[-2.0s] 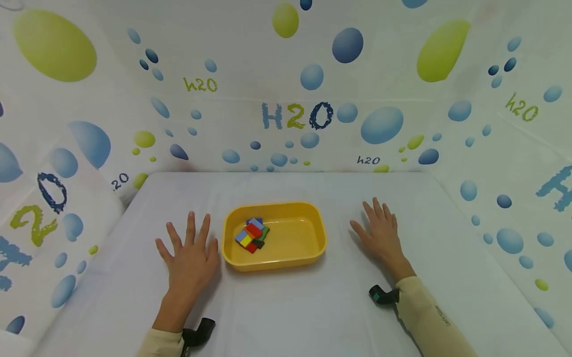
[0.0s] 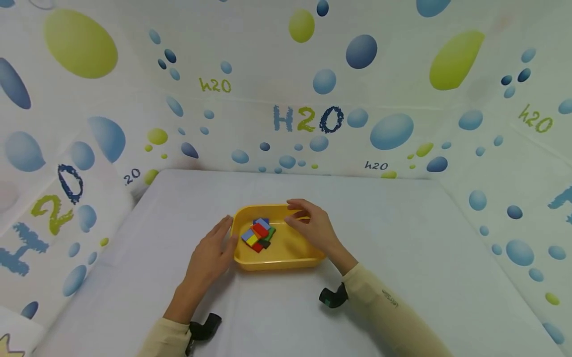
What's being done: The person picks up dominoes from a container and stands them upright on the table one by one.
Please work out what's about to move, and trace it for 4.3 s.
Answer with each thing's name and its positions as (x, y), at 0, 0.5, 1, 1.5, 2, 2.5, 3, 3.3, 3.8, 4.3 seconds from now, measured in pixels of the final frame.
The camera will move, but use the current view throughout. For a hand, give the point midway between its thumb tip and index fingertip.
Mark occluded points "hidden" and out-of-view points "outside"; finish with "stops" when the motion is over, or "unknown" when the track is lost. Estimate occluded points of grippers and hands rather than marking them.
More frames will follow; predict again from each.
red domino: (260, 230) (260, 230) (260, 230) (259, 229) (258, 229) (258, 226) (261, 222) (272, 221) (282, 221) (300, 213)
right hand: (279, 211) (265, 217) (253, 224) (252, 228) (253, 228) (255, 226) (260, 222) (267, 218) (278, 217) (296, 209)

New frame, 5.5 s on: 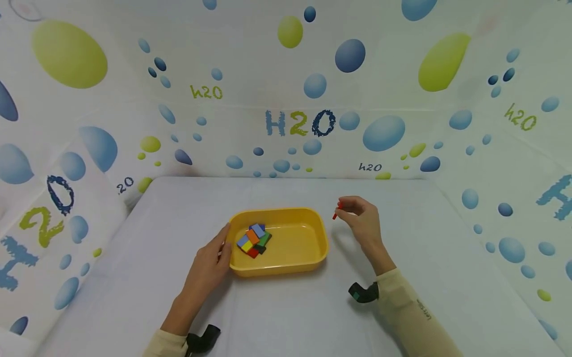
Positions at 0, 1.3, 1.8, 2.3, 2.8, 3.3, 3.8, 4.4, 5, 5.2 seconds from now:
red domino: (337, 210) (352, 215) (351, 217) stops
right hand: (330, 205) (344, 212) (343, 214) (343, 216) (343, 214) (342, 210) (331, 206) (297, 214) (267, 224) (261, 225)

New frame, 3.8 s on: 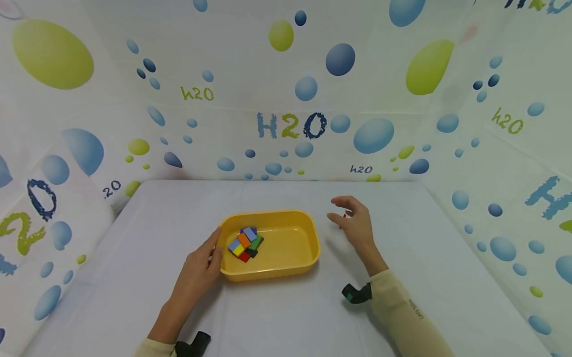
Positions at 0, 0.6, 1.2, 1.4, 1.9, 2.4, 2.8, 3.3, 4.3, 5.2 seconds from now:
light blue domino: (249, 234) (249, 234) (249, 234) (249, 234) (249, 234) (249, 236) (250, 235) (251, 236) (254, 238) (265, 222)
right hand: (323, 207) (290, 216) (260, 226) (253, 227) (246, 230) (242, 233) (241, 234) (241, 237) (245, 240) (257, 225)

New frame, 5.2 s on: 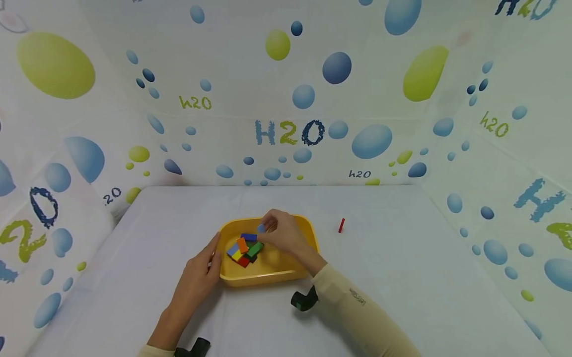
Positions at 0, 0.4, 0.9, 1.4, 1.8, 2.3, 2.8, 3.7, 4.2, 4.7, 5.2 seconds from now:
light blue domino: (261, 229) (272, 227) (283, 224) (306, 216) (317, 214) (331, 212) (345, 211) (351, 218) (352, 222) stops
right hand: (253, 231) (264, 225) (275, 221) (298, 214) (309, 211) (324, 209) (337, 209) (345, 215) (346, 221) (344, 224) (343, 226)

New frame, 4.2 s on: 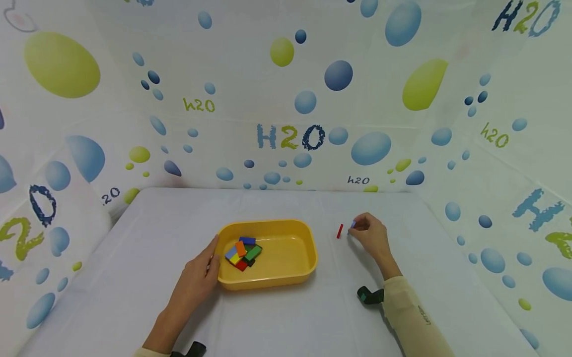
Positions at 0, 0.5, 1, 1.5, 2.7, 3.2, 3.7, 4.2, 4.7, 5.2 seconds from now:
right hand: (345, 226) (343, 230) (343, 231) (343, 230) (331, 220) (295, 227) (271, 235) (254, 242) (247, 249) (246, 255)

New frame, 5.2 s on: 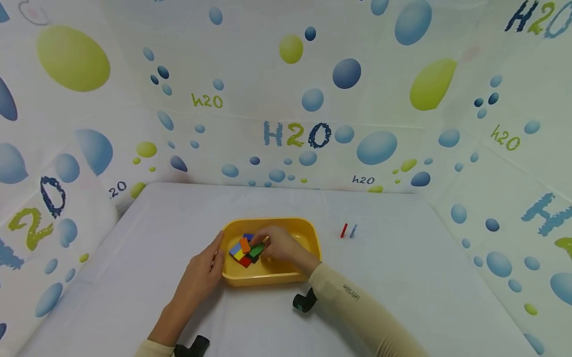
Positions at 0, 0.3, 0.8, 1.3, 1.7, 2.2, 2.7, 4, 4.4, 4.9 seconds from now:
green domino: (256, 250) (257, 252) (258, 247) (260, 242) (267, 235) (283, 230) (298, 227) (346, 219) (358, 216) (366, 221)
right hand: (250, 251) (249, 254) (249, 250) (251, 245) (259, 238) (273, 233) (288, 229) (337, 218) (348, 218) (356, 222)

